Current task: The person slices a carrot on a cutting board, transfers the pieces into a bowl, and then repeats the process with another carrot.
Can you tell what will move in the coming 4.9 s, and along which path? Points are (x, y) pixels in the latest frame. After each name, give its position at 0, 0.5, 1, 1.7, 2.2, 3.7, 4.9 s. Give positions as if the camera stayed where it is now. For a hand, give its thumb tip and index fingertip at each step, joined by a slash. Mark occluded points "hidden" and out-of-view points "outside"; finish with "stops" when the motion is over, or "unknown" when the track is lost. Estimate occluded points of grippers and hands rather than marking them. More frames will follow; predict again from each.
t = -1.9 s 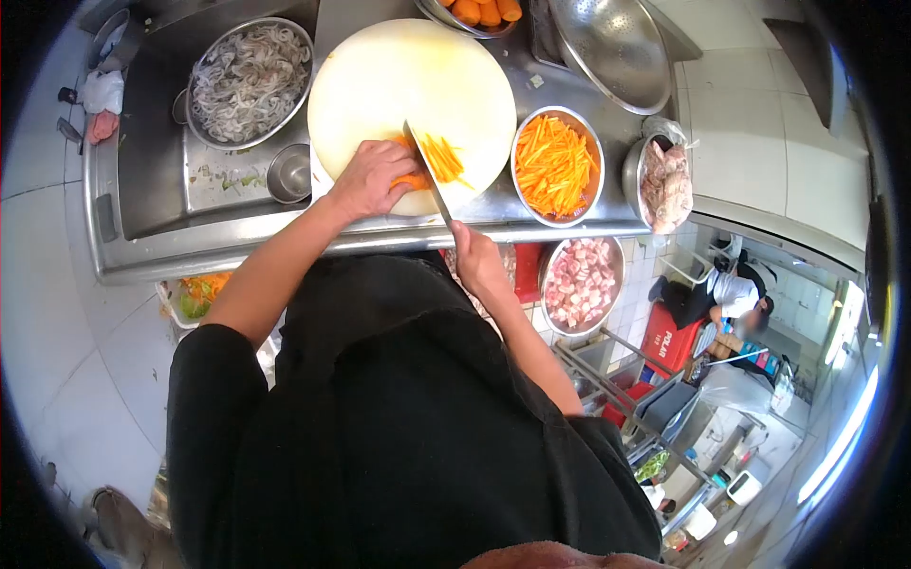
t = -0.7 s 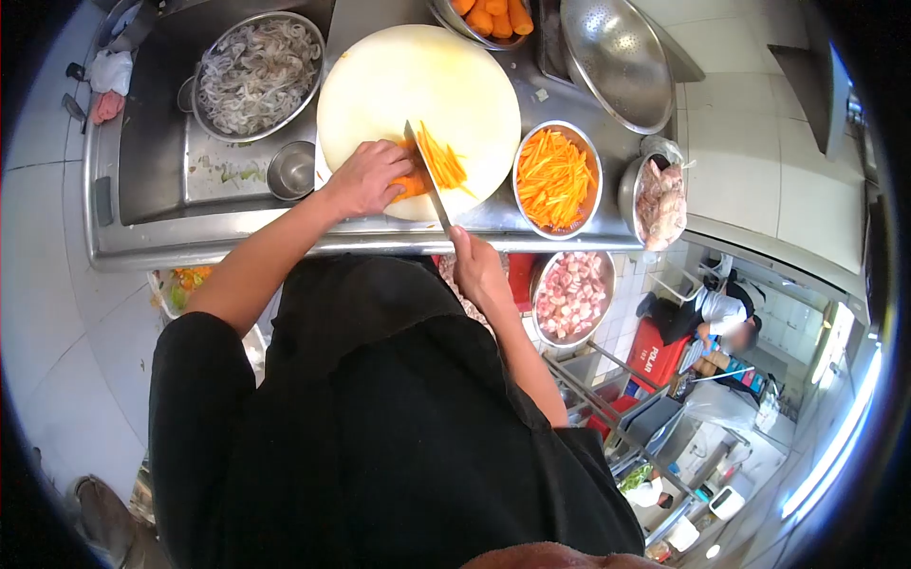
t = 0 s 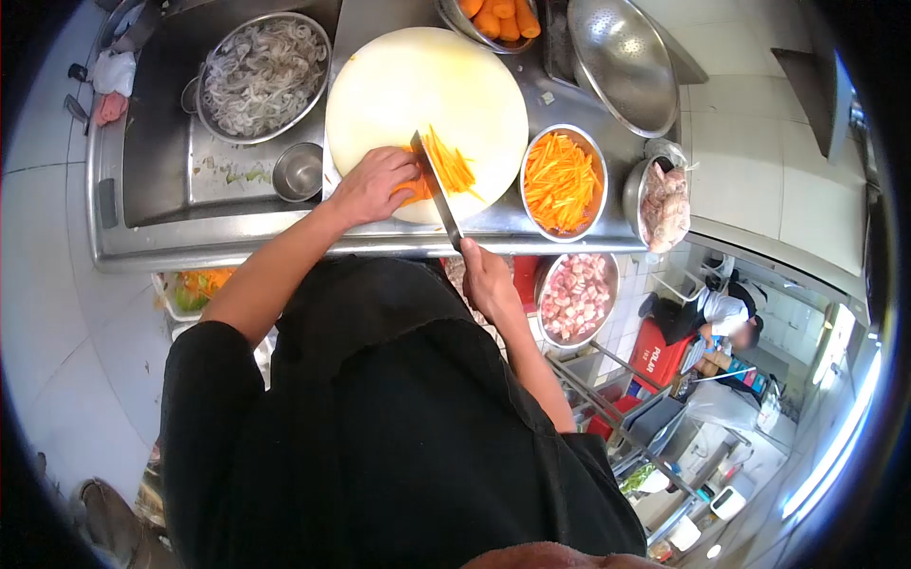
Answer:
cleaver with wooden handle: (438, 192) (440, 187) (435, 200) (431, 191) (424, 190) (419, 197) (411, 192)
stack of carrot slices: (414, 186) (412, 178) (410, 186) (410, 188) (408, 190) (400, 193) (395, 192)
left hand: (408, 194)/(415, 176) (399, 197)/(409, 182) (398, 195)/(411, 179) (399, 195)/(408, 180) (400, 195)/(408, 182) (391, 198)/(399, 183) (383, 196)/(391, 185)
right hand: (466, 238)/(458, 253) (466, 229)/(458, 253) (465, 249)/(458, 265) (459, 240)/(453, 253) (451, 234)/(447, 251) (444, 244)/(442, 260) (435, 237)/(432, 252)

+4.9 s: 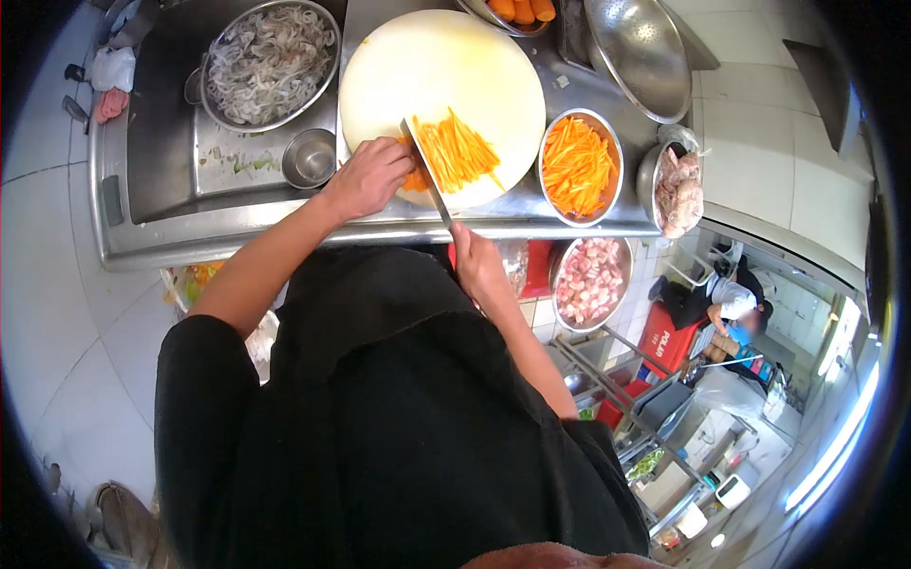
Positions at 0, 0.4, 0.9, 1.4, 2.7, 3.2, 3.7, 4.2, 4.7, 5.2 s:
cleaver with wooden handle: (430, 178) (425, 173) (431, 183) (423, 178) (421, 188) (418, 185) (412, 184) stops
stack of carrot slices: (414, 178) (412, 177) (412, 175) (404, 169) (405, 179) (401, 174) (399, 177) (397, 173) (393, 171) (391, 168)
left hand: (402, 182)/(409, 171) (400, 181)/(408, 170) (400, 181)/(405, 170) (395, 183)/(397, 172) (394, 179)/(398, 171) (386, 176)/(391, 167) (387, 176)/(390, 170) (384, 172)/(388, 167) stops
right hand: (456, 223)/(452, 238) (454, 221)/(453, 232) (462, 232)/(456, 247) (457, 221)/(454, 238) (450, 232)/(448, 249) (450, 232)/(450, 248) (442, 238)/(444, 251) (439, 236)/(438, 245) (433, 234)/(436, 245) (434, 238)/(435, 254)

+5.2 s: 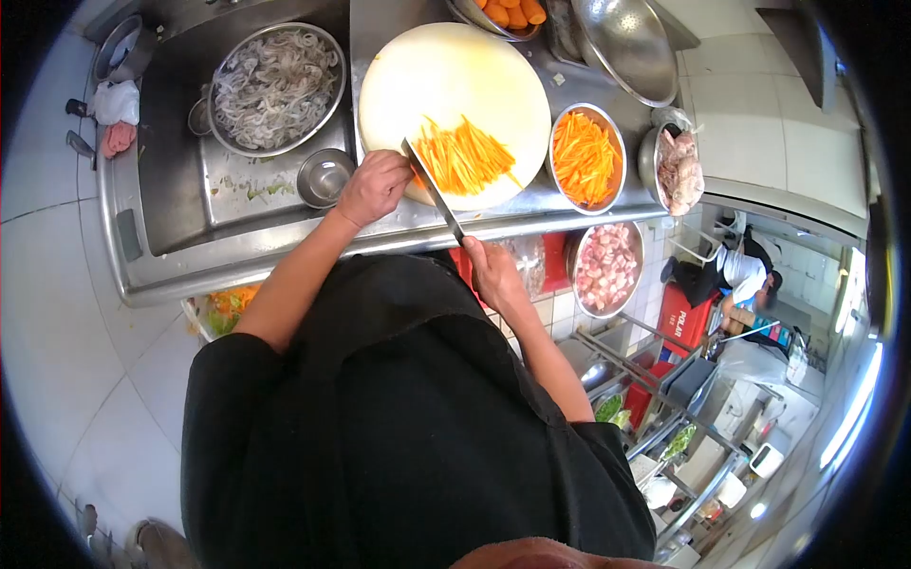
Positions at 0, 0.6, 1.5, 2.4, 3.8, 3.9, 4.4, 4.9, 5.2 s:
cleaver with wooden handle: (434, 191) (437, 198) (515, 198) (570, 193) (563, 195) (585, 196) (629, 214) (564, 188) (543, 184)
bunch of carrot strips: (464, 158) (464, 158) (482, 150) (492, 160) (563, 125) (594, 133) (605, 150) hidden hidden
left hand: (407, 178)/(411, 173) (406, 179)/(412, 173) (497, 221)/(508, 181) (495, 119)/(469, 102) (563, 138)/(556, 99) (590, 146)/(588, 110) (605, 151)/(600, 122) (477, 131)/(457, 94) (514, 161)/(498, 129)
right hand: (468, 237)/(467, 254) (471, 242)/(469, 263) (527, 243)/(541, 220) (598, 231)/(592, 255) (568, 218)/(563, 231) (584, 220)/(578, 231) (608, 251)/(605, 249) (560, 238)/(559, 238) (543, 237)/(543, 237)

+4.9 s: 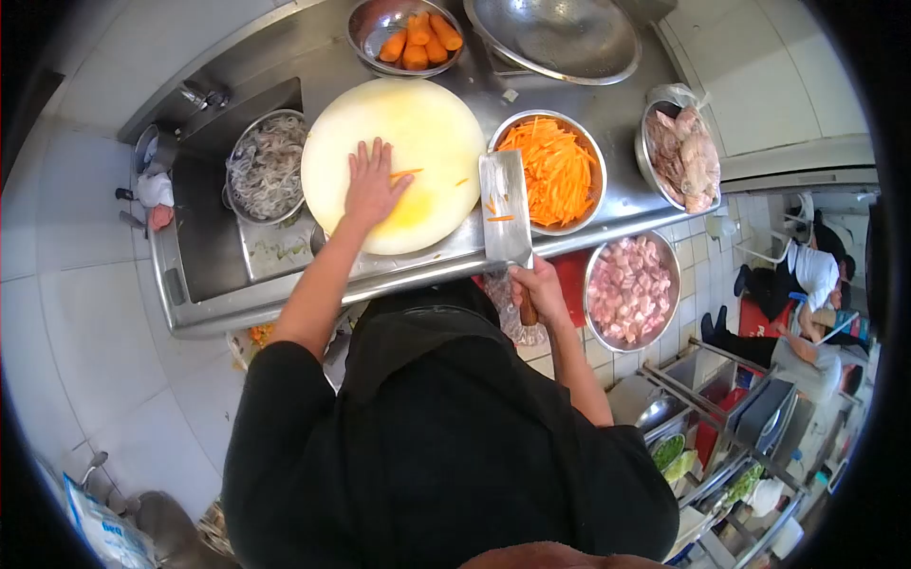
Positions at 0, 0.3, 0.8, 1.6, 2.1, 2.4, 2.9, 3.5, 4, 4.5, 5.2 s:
cleaver with wooden handle: (505, 211) (481, 212) (482, 206) (592, 232) (594, 228) (594, 230) (596, 215) (581, 194) (413, 164) stops
left hand: (407, 175)/(385, 146) (445, 195)/(426, 168) (481, 166)/(468, 138) (532, 183)/(536, 151) (563, 172)/(572, 148) (531, 158)/(533, 155) (519, 212)/(524, 204) (530, 137)/(524, 106) (377, 90)/(381, 83) (450, 203)/(458, 197) (371, 47)/(370, 57)
right hand: (509, 268)/(511, 267) (490, 269)/(494, 269) (476, 268)/(479, 266) (569, 285)/(567, 280) (570, 278)/(570, 277) (569, 279)/(568, 280) (572, 265)/(574, 263) (556, 256)/(554, 251) (448, 208)/(451, 185) (551, 210)/(543, 214) (544, 195)/(542, 196)

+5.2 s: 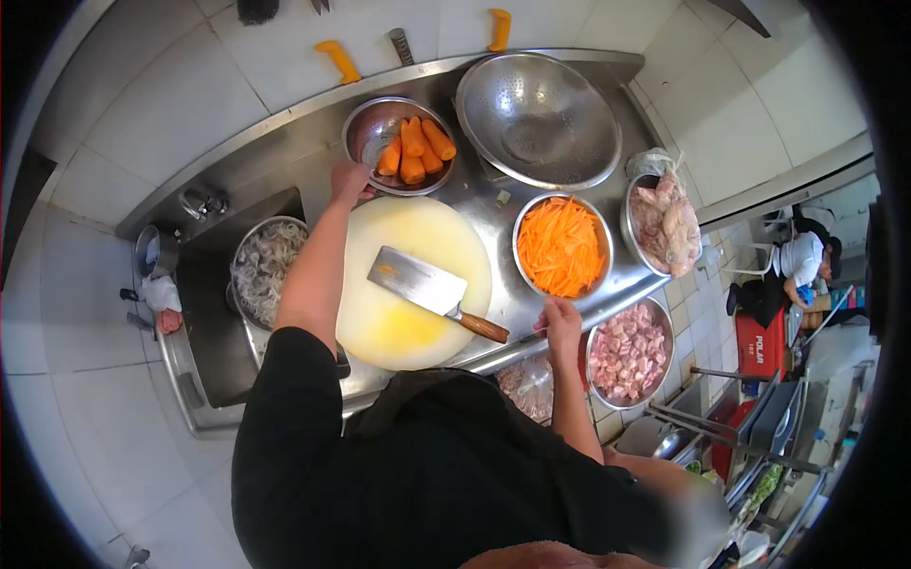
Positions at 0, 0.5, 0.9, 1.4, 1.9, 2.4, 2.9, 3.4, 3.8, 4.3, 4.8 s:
steel bowl of carrot strips: (562, 246) (562, 246) (562, 246) (562, 246) (562, 246) (562, 246) (562, 246) (562, 246) (562, 246) (566, 246) (578, 216)
steel bowl of peeled carrots: (399, 145) (352, 154) (293, 214) (279, 232) (306, 205) (357, 157) (365, 153) (370, 163) stops
empty steel bowl: hidden (429, 154) (400, 153) (420, 181) (546, 260) (495, 248) (491, 231) (489, 225) (485, 222) (483, 225) (547, 300)
left hand: (370, 162)/(368, 170) (315, 190)/(320, 193) (268, 258)/(270, 252) (263, 281)/(264, 276) (289, 253)/(291, 246) (329, 193)/(335, 195) (339, 189)/(344, 190) (336, 190)/(333, 195) (333, 254)/(321, 245) (452, 267)/(453, 258) (502, 325)/(509, 316)
right hand: (546, 300)/(544, 299) (455, 211)/(457, 217) (428, 170)/(428, 178) (459, 197)/(460, 195) (579, 303)/(579, 292) (535, 286)/(535, 271) (520, 270)/(518, 266) (525, 256)/(522, 261) (540, 264)/(531, 270) (562, 283)/(554, 280) (594, 258)/(575, 263)

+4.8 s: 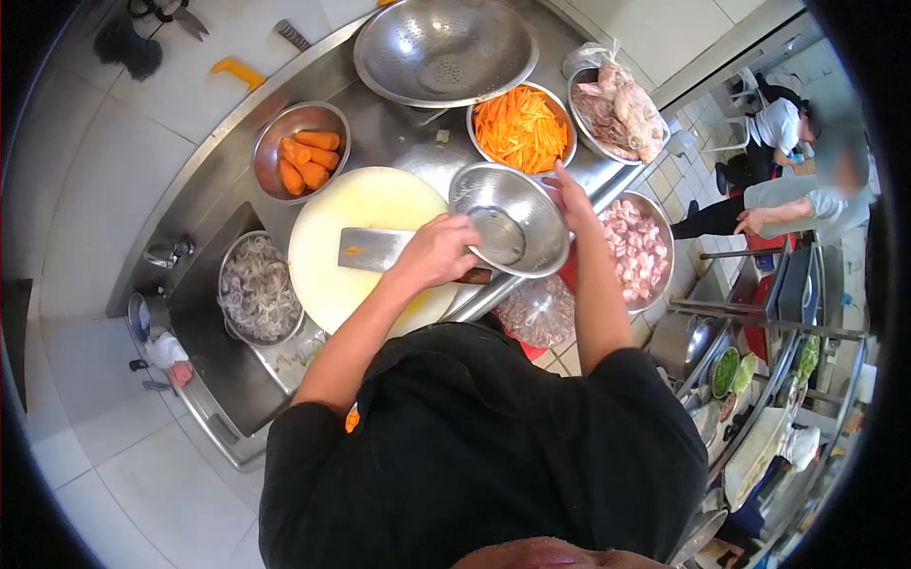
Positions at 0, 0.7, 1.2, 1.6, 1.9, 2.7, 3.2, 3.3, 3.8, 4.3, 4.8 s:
cleaver with wooden handle: (382, 250) (382, 250) (391, 251) (388, 248) (392, 265) (441, 253) (439, 256) (439, 253) (440, 252) (436, 247) (424, 237)
peeled carrot: hidden hidden hidden hidden hidden (285, 174) (285, 174) (285, 174) (298, 174) (300, 197) (379, 295)
left hand: (469, 258)/(473, 247) (326, 293)/(322, 277) (356, 313)/(352, 297) (352, 322)/(350, 307) (347, 315)/(345, 301) (330, 276)/(284, 263) (301, 191)/(290, 187) (312, 171)/(302, 167) (303, 141)/(294, 145) (297, 195)/(296, 180) (380, 297)/(371, 270)
right hand: (552, 166)/(536, 177) (564, 247)/(569, 241) (467, 275)/(475, 263) (460, 281)/(458, 272) (450, 310)/(455, 299) (477, 317)/(495, 317) (473, 322)/(485, 321) (475, 317)/(485, 318) (467, 307)/(480, 294) (471, 291)/(473, 282) (466, 294)/(467, 283)

